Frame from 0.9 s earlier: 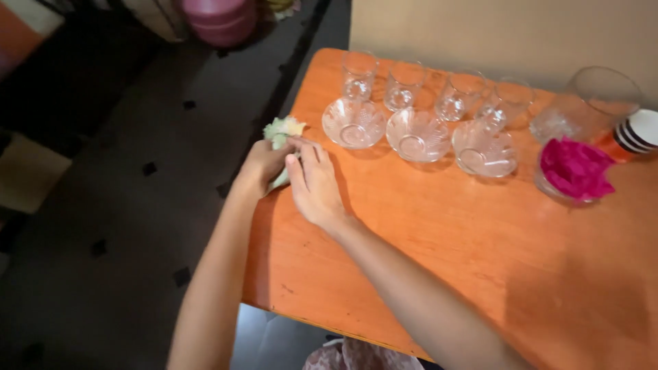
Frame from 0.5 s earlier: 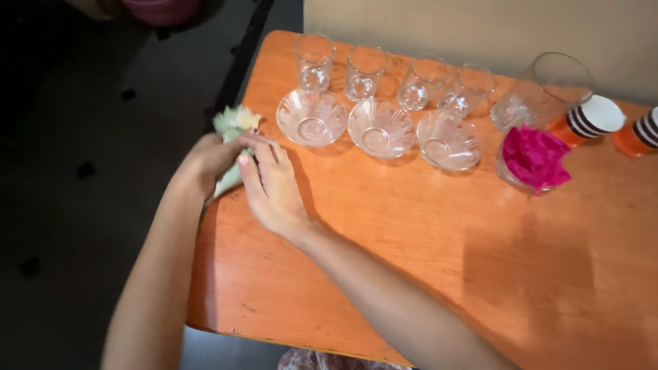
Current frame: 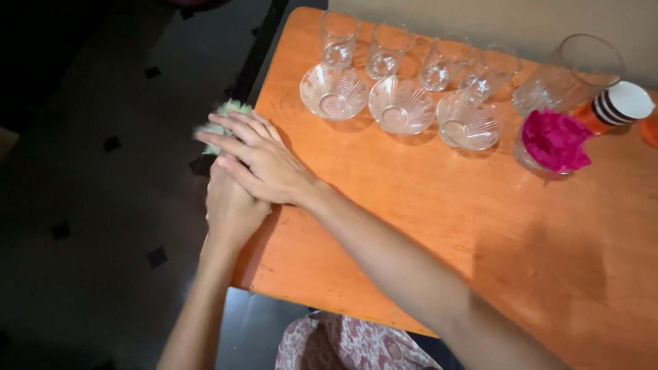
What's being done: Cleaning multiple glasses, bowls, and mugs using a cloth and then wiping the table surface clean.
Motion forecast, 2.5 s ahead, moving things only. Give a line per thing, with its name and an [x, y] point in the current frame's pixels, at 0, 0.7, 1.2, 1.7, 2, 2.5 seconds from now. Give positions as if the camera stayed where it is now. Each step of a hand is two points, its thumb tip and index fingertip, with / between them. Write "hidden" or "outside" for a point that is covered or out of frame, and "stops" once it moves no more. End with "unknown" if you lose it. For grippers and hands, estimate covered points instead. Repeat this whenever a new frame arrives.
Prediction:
pale green cloth: [228, 128] [262, 203] [269, 199] [325, 193] [324, 189] [315, 189]
clear ribbed glass bowl: [334, 92] [334, 92] [334, 92] [329, 84] [319, 96] [324, 101]
left hand: [270, 175]/[258, 151] [212, 206]/[214, 188] [244, 191]/[241, 175] [322, 116]/[311, 97] [318, 126]/[303, 114] [291, 173]/[277, 153]
right hand: [222, 158]/[204, 131] [260, 217]/[239, 178] [266, 200]/[243, 179] [320, 188]/[310, 166] [319, 185]/[314, 166] [319, 205]/[303, 168]

